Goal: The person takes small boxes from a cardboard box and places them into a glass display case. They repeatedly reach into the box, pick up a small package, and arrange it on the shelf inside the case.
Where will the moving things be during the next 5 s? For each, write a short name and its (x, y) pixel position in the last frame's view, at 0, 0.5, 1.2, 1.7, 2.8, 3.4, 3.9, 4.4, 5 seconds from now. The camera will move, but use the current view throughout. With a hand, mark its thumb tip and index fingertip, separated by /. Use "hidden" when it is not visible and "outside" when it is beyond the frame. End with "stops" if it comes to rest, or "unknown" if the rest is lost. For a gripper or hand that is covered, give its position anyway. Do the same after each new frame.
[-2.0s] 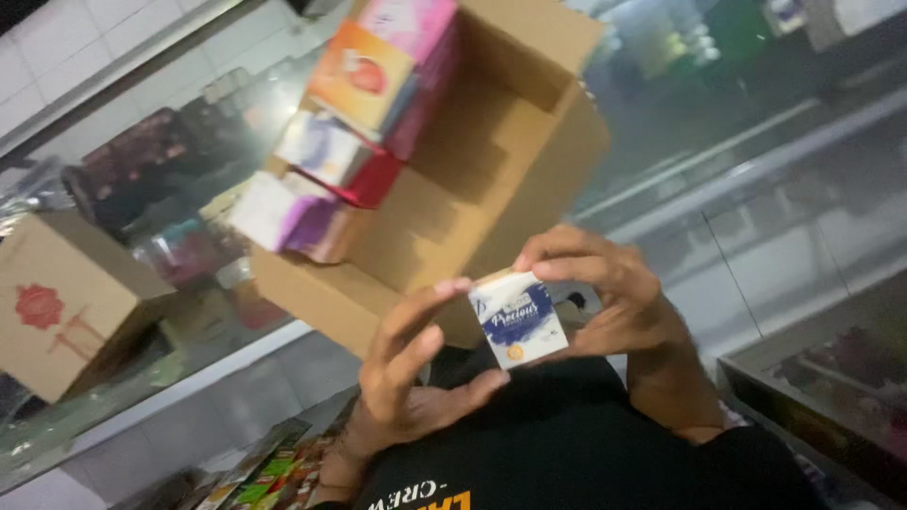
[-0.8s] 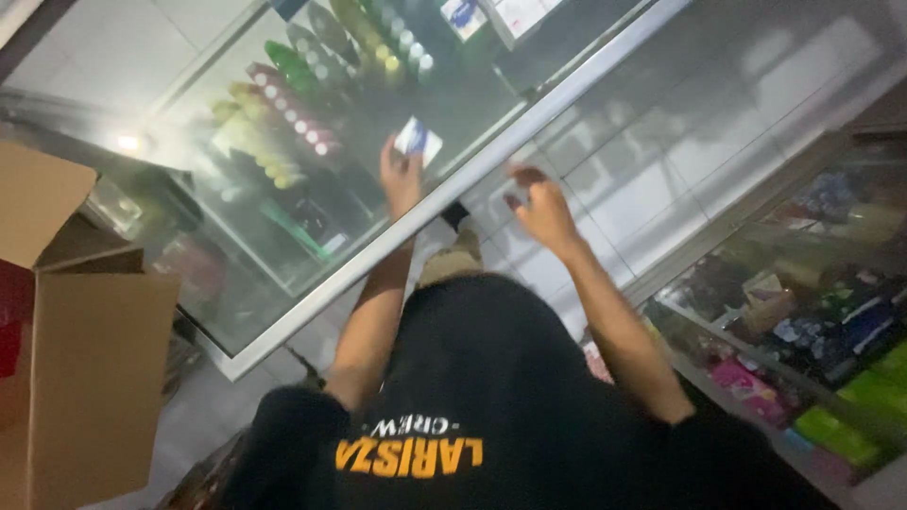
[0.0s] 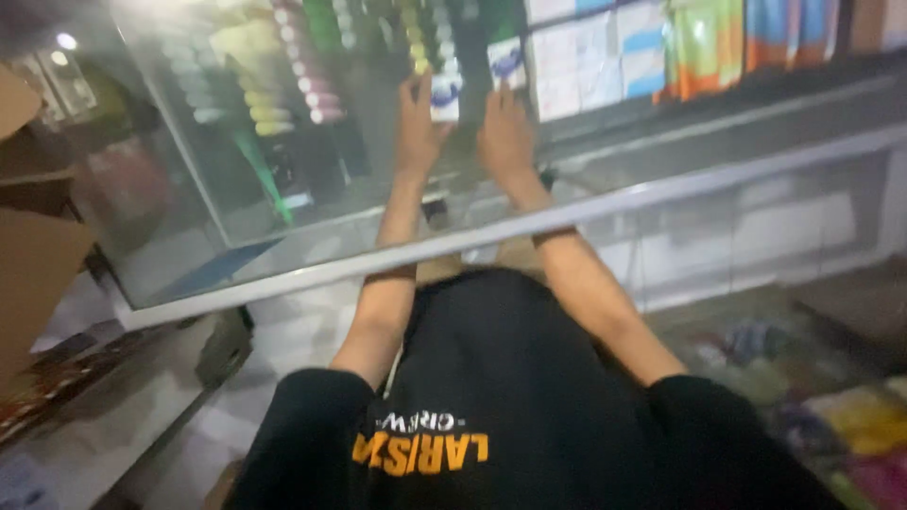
white and navy Precious box: (444, 93) (460, 79) (462, 77) (468, 76) (466, 77) (464, 80) (465, 81) (450, 57) (450, 57)
left hand: (451, 123)/(428, 67) (478, 96)/(447, 52) (478, 95)/(458, 51) (482, 90)/(455, 31) (473, 89)/(471, 54) (468, 98)/(467, 55) (475, 106)/(461, 31) (464, 222)/(445, 196) (309, 386)/(290, 364)
right hand: (485, 132)/(494, 92) (478, 143)/(470, 106) (476, 145)/(469, 104) (483, 132)/(477, 104) (479, 139)/(479, 136) (477, 138)/(476, 116) (478, 151)/(473, 130) (457, 247)/(453, 241) (326, 346)/(308, 340)

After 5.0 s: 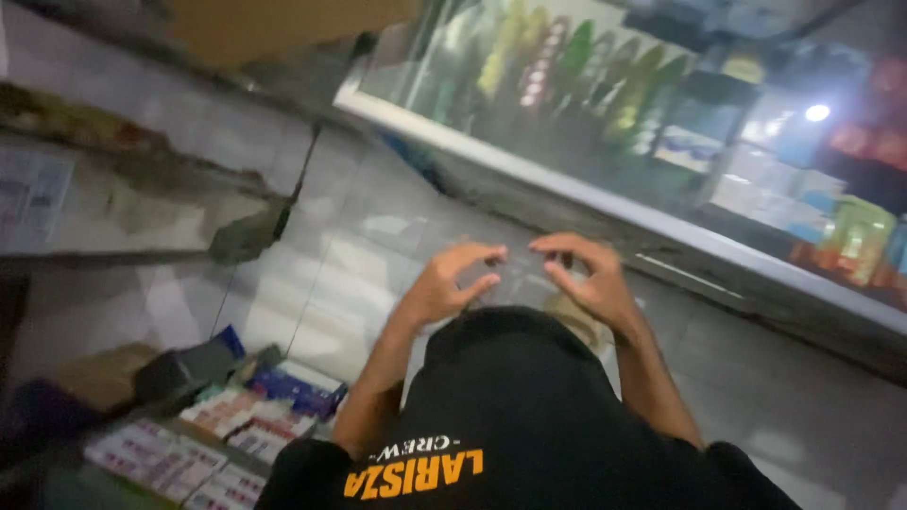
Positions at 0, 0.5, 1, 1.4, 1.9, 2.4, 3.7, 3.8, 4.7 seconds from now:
white and navy Precious box: hidden hidden hidden outside outside outside (593, 294) (611, 287) (761, 218)
left hand: (502, 280)/(508, 252) (286, 176)/(284, 150) outside outside outside outside (569, 305)/(596, 274) (581, 291)/(615, 275) (688, 236)/(696, 197)
right hand: (542, 265)/(536, 248) (378, 123)/(364, 102) outside outside outside outside (576, 302)/(607, 309) (602, 295)/(631, 305) (742, 221)/(765, 224)

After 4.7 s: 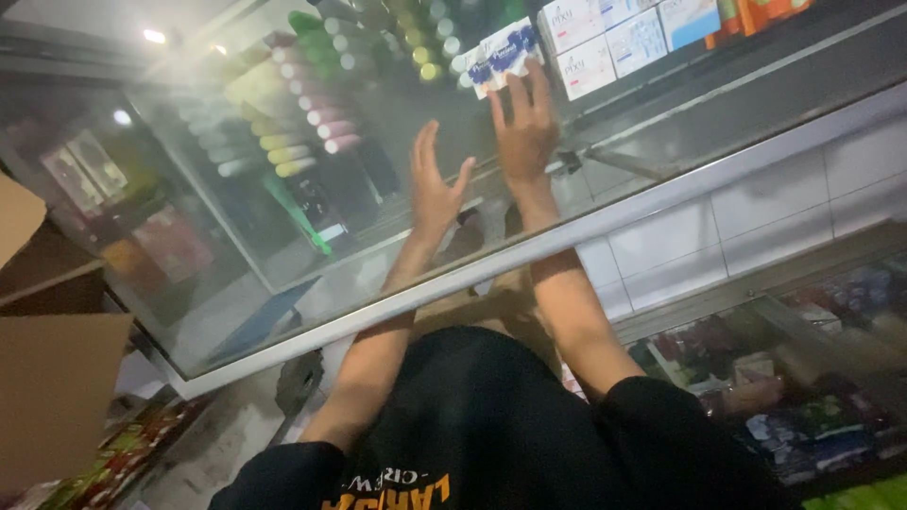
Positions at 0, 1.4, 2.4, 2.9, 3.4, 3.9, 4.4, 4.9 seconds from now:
white and navy Precious box: (512, 52) (515, 52) (483, 82) stops
left hand: (470, 159)/(437, 123) (531, 81)/(497, 13) (502, 156)/(461, 111) (452, 284)/(460, 284) outside/(208, 484) outside outside outside
right hand: (493, 89)/(508, 74) (522, 113)/(531, 91) (515, 126)/(518, 111) (446, 322)/(459, 309) (244, 485)/(228, 471) outside outside outside

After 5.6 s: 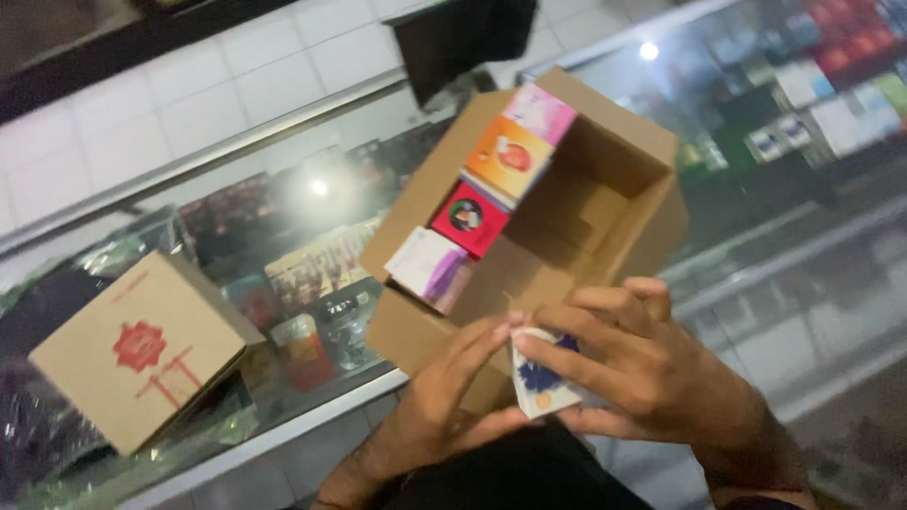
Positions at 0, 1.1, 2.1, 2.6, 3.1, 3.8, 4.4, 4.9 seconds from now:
white and navy Precious box: (546, 373) (800, 416) (766, 171) (775, 154) (773, 150) (780, 149) (788, 141) (786, 141)
left hand: (530, 414)/(510, 329) (773, 420)/(759, 379) (763, 182)/(730, 176) (768, 161)/(743, 156) (769, 157)/(742, 154) (795, 153)/(745, 158) (804, 144)/(752, 151) (803, 142)/(749, 150)
right hand: (543, 401)/(527, 341) (793, 439)/(808, 393) (812, 183)/(810, 169) (795, 183)/(787, 160) (797, 186)/(794, 176) (819, 178)/(812, 172) (807, 175)/(801, 169) (814, 172)/(809, 167)

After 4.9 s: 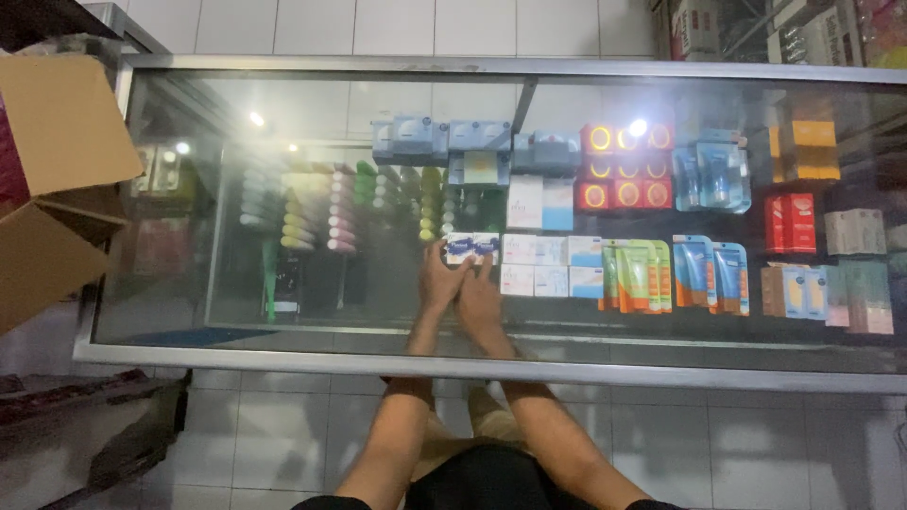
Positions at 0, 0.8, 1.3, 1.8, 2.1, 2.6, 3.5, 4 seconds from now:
white and navy Precious box: (458, 248) (437, 235) stops
left hand: (475, 256)/(443, 242) (387, 380)/(383, 367) (134, 484)/(148, 448) outside outside outside outside outside
right hand: (462, 291)/(468, 284) (400, 386)/(416, 382) (147, 485)/(138, 475) outside outside outside outside outside

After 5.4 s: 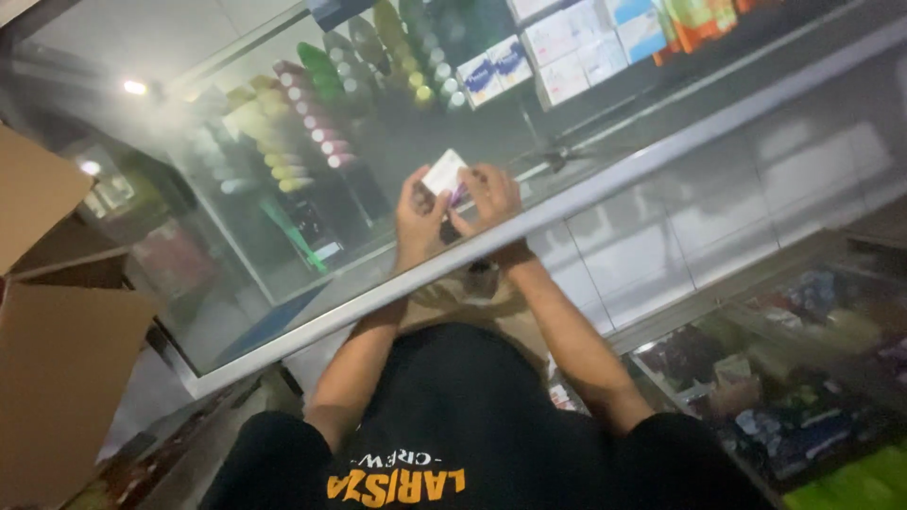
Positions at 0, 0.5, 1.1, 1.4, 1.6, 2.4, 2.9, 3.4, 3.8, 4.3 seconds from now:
white box with purple stripe: (446, 176) (487, 10) (485, 3) (484, 8) (482, 11) (482, 7) (467, 9) (463, 12) (468, 12) (452, 3)
left hand: (450, 191)/(427, 167) (398, 116)/(381, 102) (406, 107)/(391, 97) (406, 104)/(393, 94) (406, 99)/(395, 87) (416, 81)/(411, 75) (414, 76)/(408, 77) (415, 75)/(410, 77) (415, 77)/(412, 77) (414, 180)/(407, 170)
right hand: (449, 202)/(460, 170) (478, 36)/(491, 20) (473, 23)/(489, 17) (487, 34)/(480, 35) (492, 44)/(478, 36) (480, 34)/(476, 37) (471, 38)/(463, 41) (467, 42)/(460, 46) (460, 39)/(462, 39) (469, 193)/(470, 188)

